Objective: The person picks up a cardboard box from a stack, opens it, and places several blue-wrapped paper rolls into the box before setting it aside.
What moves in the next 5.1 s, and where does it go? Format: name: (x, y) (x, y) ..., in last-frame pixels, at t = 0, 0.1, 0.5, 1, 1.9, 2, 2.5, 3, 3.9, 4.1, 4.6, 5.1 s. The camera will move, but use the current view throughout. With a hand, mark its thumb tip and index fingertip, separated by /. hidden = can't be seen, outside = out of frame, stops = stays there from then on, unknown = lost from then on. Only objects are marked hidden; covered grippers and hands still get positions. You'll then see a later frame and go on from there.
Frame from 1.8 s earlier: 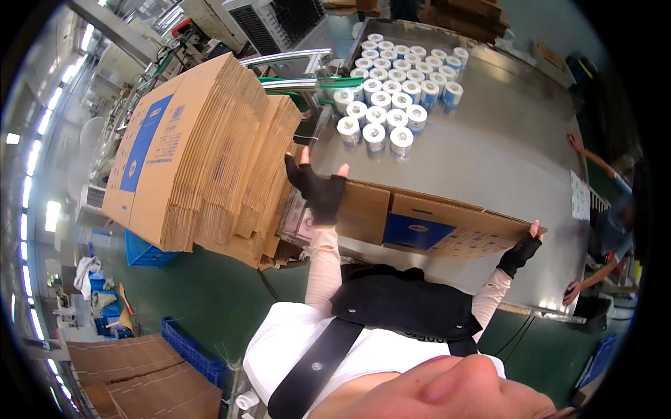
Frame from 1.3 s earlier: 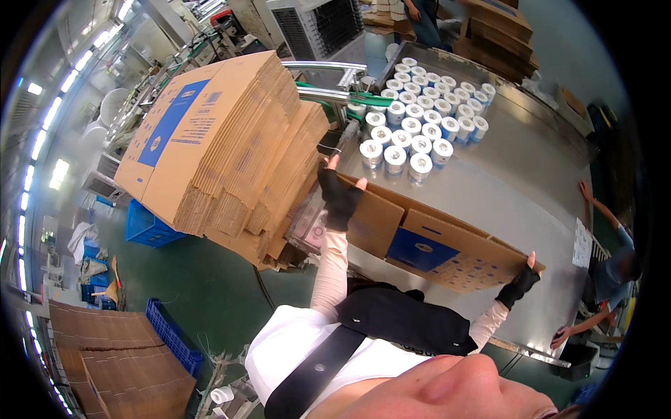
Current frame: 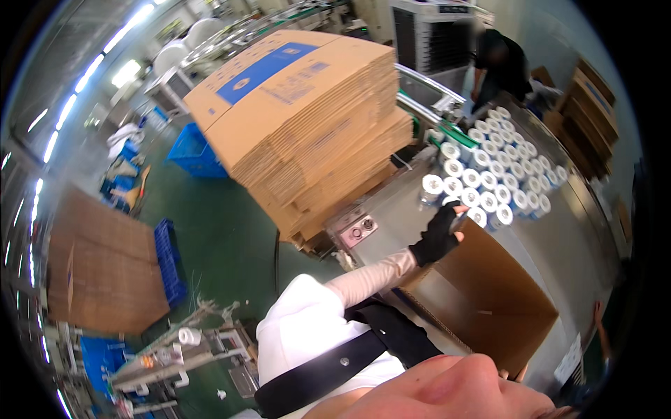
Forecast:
brown cardboard box with blue print: (480, 299) (479, 294) (475, 302) (454, 300) (417, 267) (421, 272) (475, 323) (453, 288) (432, 312) (418, 311) (447, 323) (425, 324)
left hand: (457, 236)/(465, 209) (462, 235)/(473, 208) (480, 261)/(500, 229) (433, 292)/(440, 278) (381, 189)/(378, 183) (386, 201)/(386, 192) (425, 273)/(425, 274) (425, 235)/(426, 211) (418, 228)/(421, 220) (441, 268)/(447, 251) (442, 282)/(443, 264) (452, 257)/(443, 258)
right hand: (505, 371)/(519, 367) (501, 369)/(518, 367) (499, 331)/(519, 329) (501, 322)/(520, 319) (479, 354)/(478, 344) (478, 362)/(478, 353) (528, 369)/(539, 355) (476, 315)/(495, 304) (469, 364)/(463, 359) (477, 369)/(467, 370) (492, 329)/(502, 323) (485, 283)/(486, 289)

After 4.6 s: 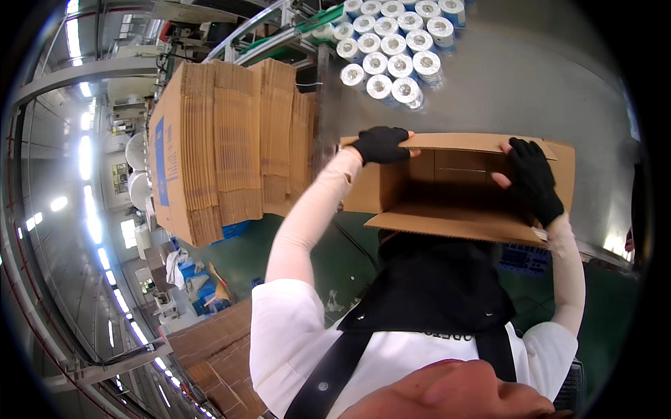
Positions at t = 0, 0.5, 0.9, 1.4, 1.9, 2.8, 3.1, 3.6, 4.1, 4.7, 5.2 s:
smartphone in pink case: (347, 163) (347, 163) (347, 163) (347, 163) (347, 163) (358, 162) (360, 156) (355, 151) (355, 154) (361, 162) (360, 163)
pair of blue-wrapped paper rolls: (404, 80) (404, 80) (410, 82) (366, 51) (443, 177) (399, 139) stops
pair of blue-wrapped paper rolls: (424, 53) (424, 53) (426, 54) (482, 27) (489, 174) hidden hidden hidden hidden hidden hidden
left hand: (417, 155)/(410, 134) (425, 113)/(420, 120) (421, 93)/(423, 86) (359, 64)/(359, 54) (448, 183)/(450, 177) (368, 170)/(349, 161) (367, 169)/(351, 154) (346, 152)/(364, 148) (343, 155)/(361, 150) (345, 169)/(359, 164) (344, 171)/(359, 166)
right hand: (508, 161)/(517, 145) (479, 106)/(487, 110) (440, 66)/(428, 60) (505, 38)/(499, 32) (502, 197)/(490, 181) (382, 76)/(386, 74) (394, 94)/(398, 96) (400, 93)/(402, 94) stops

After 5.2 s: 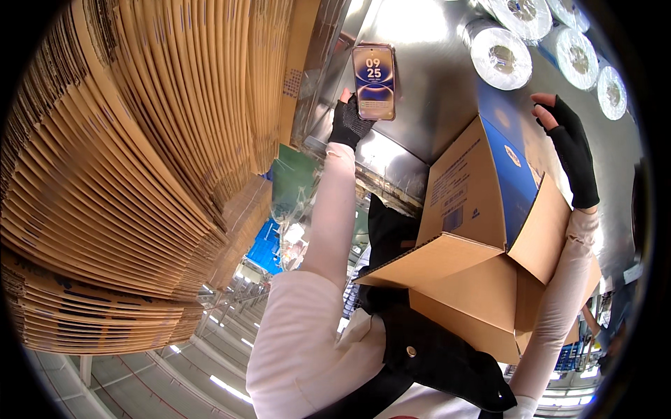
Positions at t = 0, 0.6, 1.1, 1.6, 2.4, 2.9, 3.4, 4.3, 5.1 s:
pair of blue-wrapped paper rolls: (510, 37) (510, 37) (510, 37) (510, 37) (510, 37) (515, 41) (590, 317) (519, 248) (519, 248)
pair of blue-wrapped paper rolls: (592, 74) (592, 74) (592, 74) (592, 74) (592, 74) (597, 89) hidden (525, 289) (526, 275)
left hand: (343, 87)/(371, 84) (343, 87)/(372, 83) (342, 87)/(371, 83) (341, 88)/(368, 84) (366, 92)/(351, 81) (518, 56)/(528, 42) unknown
right hand: (548, 118)/(538, 101) (547, 117)/(539, 102) (547, 116)/(539, 102) (547, 116)/(540, 101) (555, 108)/(552, 96) (573, 76)/(590, 64) unknown

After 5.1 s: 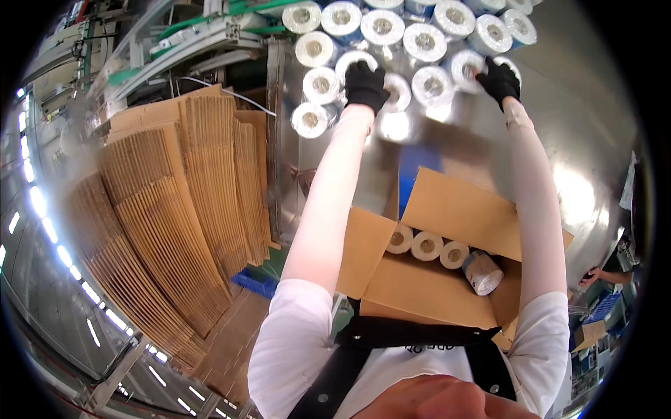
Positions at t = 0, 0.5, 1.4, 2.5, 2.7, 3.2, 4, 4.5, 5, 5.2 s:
pair of blue-wrapped paper rolls: (482, 271) (483, 260) (484, 240) (485, 255) (485, 255) (485, 255) hidden hidden hidden hidden
pair of blue-wrapped paper rolls: (374, 82) (340, 255) (386, 247) (388, 253) stops
pair of blue-wrapped paper rolls: (485, 72) (533, 285) (426, 257) stops
pair of blue-wrapped paper rolls: (316, 103) (316, 103) (316, 103) (313, 106) (322, 115) (436, 288) (460, 265) stops
pair of blue-wrapped paper rolls: (429, 64) hidden hidden (434, 76) (442, 87) (584, 294) (493, 269) stops
pair of blue-wrapped paper rolls: hidden hidden hidden (339, 59) (339, 59) (339, 59) (339, 59) (348, 69) (319, 127) (302, 224)
pair of blue-wrapped paper rolls: hidden hidden hidden hidden hidden hidden (454, 103) (422, 51) (470, 142) (553, 208)
left hand: (386, 93)/(378, 74) (314, 266)/(306, 249) (391, 261)/(394, 239) (320, 110)/(322, 104) (319, 122)/(321, 113) (396, 304)/(404, 282) (428, 238)/(432, 220) (364, 77)/(344, 58) (303, 136)/(296, 112) (279, 243)/(273, 212)
right hand: (476, 74)/(485, 60) (561, 284)/(565, 247) (461, 245)/(469, 236) (431, 92)/(431, 69) (435, 92)/(437, 75) (537, 283)/(545, 254) (466, 264)/(464, 252) (434, 65)/(422, 43) (497, 141)/(492, 116) (558, 223)/(563, 180)

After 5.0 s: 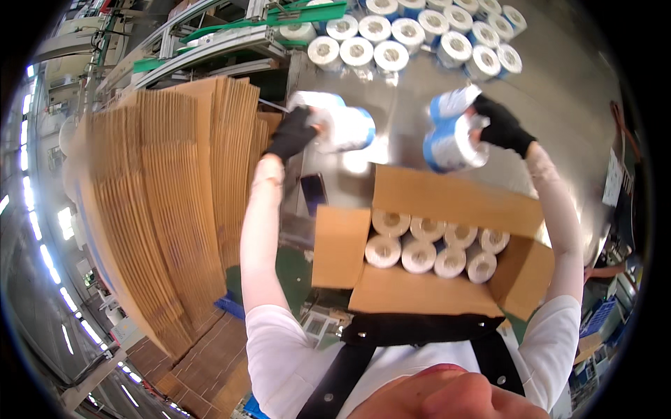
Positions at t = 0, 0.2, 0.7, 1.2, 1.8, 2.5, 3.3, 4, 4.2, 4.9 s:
brown cardboard box with blue print: (435, 246) (435, 246) (435, 246) (435, 246) (435, 246) (435, 246) (457, 251) (447, 249) (456, 246) (445, 269)
pair of blue-wrapped paper rolls: (332, 123) (320, 180) (379, 249) (389, 245) (389, 245) (389, 245) (389, 245) (389, 245) (389, 245) hidden
pair of blue-wrapped paper rolls: (457, 129) (531, 170) (422, 262) (430, 253) (430, 253) (430, 253) (430, 253) (430, 253) (430, 253) hidden
pair of blue-wrapped paper rolls: (341, 52) (341, 52) (341, 52) (341, 52) (351, 105) (498, 277) (467, 261) (467, 261) (467, 261) hidden
pair of blue-wrapped paper rolls: (399, 45) (399, 45) (399, 45) (399, 45) (417, 76) (573, 252) (496, 259) (489, 227) hidden hidden
left hand: (318, 127)/(314, 109) (298, 197)/(296, 168) (381, 261)/(397, 250) (358, 88)/(346, 78) (365, 114)/(357, 101) (471, 273)/(491, 263) (414, 249)/(411, 219) (381, 284)/(348, 247) (394, 288)/(388, 266) (395, 247)/(364, 219)
right hand: (480, 133)/(474, 114) (539, 188)/(537, 154) (425, 272)/(417, 258) (412, 92)/(413, 78) (412, 86)/(415, 71) (582, 268)/(589, 241) (511, 265)/(523, 255) (503, 214)/(539, 193) (505, 208)/(541, 188) (519, 240)/(516, 238)

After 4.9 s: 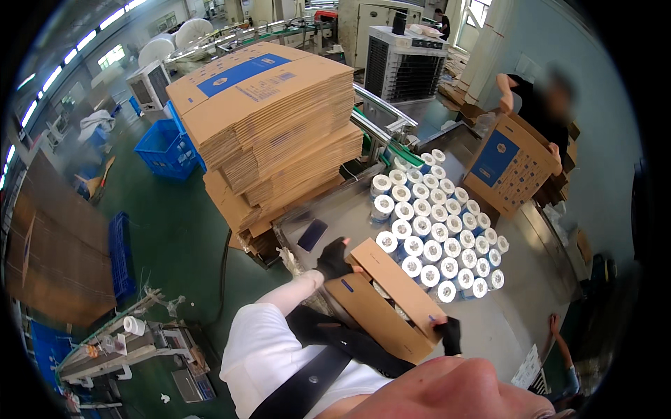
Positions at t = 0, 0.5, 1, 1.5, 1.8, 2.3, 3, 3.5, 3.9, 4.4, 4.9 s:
brown cardboard box with blue print: (386, 304) (436, 342) (475, 367) (507, 385) (524, 395) (524, 395) (524, 395) (524, 395) (524, 395) hidden hidden
brown cardboard box with blue print: (252, 78) (252, 78) (252, 78) (251, 80) (251, 78) (332, 200) (401, 339) (403, 323) (419, 331) (438, 329) (414, 332)
left hand: (361, 272)/(352, 247) (391, 347)/(392, 328) (330, 157)/(320, 143) (228, 133)/(213, 131) (240, 120)/(236, 117) (409, 374)/(417, 369) (367, 249)/(350, 220) (332, 244)/(327, 219) (372, 276)/(374, 245) (423, 276)/(443, 247) (404, 286)/(429, 267)
right hand: (443, 315)/(439, 321) (388, 309)/(406, 296) (462, 391)/(477, 379) (444, 370)/(455, 365) (444, 340)/(454, 325) (448, 348)/(469, 323) (476, 392)/(484, 394) (466, 380)/(486, 379) (468, 383)/(478, 384) (462, 403)/(469, 385) (447, 379)/(430, 370)

